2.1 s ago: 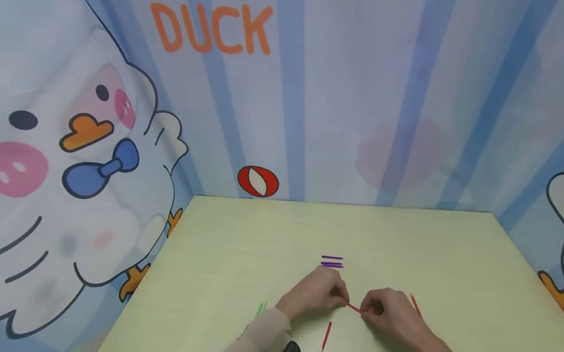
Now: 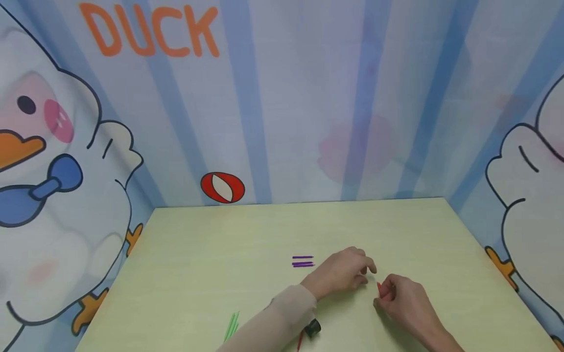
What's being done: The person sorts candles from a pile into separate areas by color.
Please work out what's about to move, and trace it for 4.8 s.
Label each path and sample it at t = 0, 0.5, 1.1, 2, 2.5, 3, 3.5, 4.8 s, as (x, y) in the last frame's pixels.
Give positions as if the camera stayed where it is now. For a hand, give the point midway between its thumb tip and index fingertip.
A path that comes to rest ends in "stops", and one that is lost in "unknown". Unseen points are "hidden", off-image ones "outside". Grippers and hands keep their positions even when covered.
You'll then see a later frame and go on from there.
red candle: (300, 340) (300, 340) (300, 340) (298, 328) (301, 327) (301, 315) (348, 289) (378, 296)
left hand: (363, 269) (340, 269) (287, 282) (291, 319) (294, 317) (292, 307) (336, 273) (373, 272)
right hand: (371, 289) (351, 284) (310, 285) (302, 306) (299, 313) (305, 303) (345, 286) (383, 294)

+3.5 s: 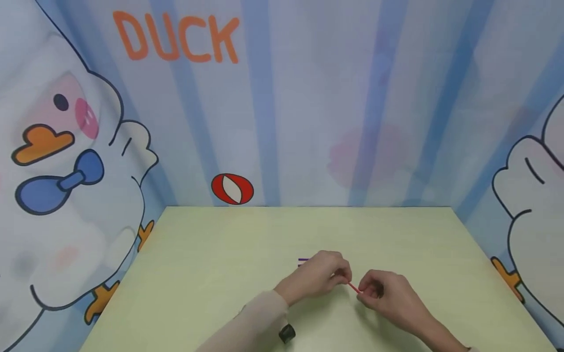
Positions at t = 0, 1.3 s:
red candle: (354, 288) (383, 298)
left hand: (342, 274) (378, 275)
right hand: (351, 287) (387, 296)

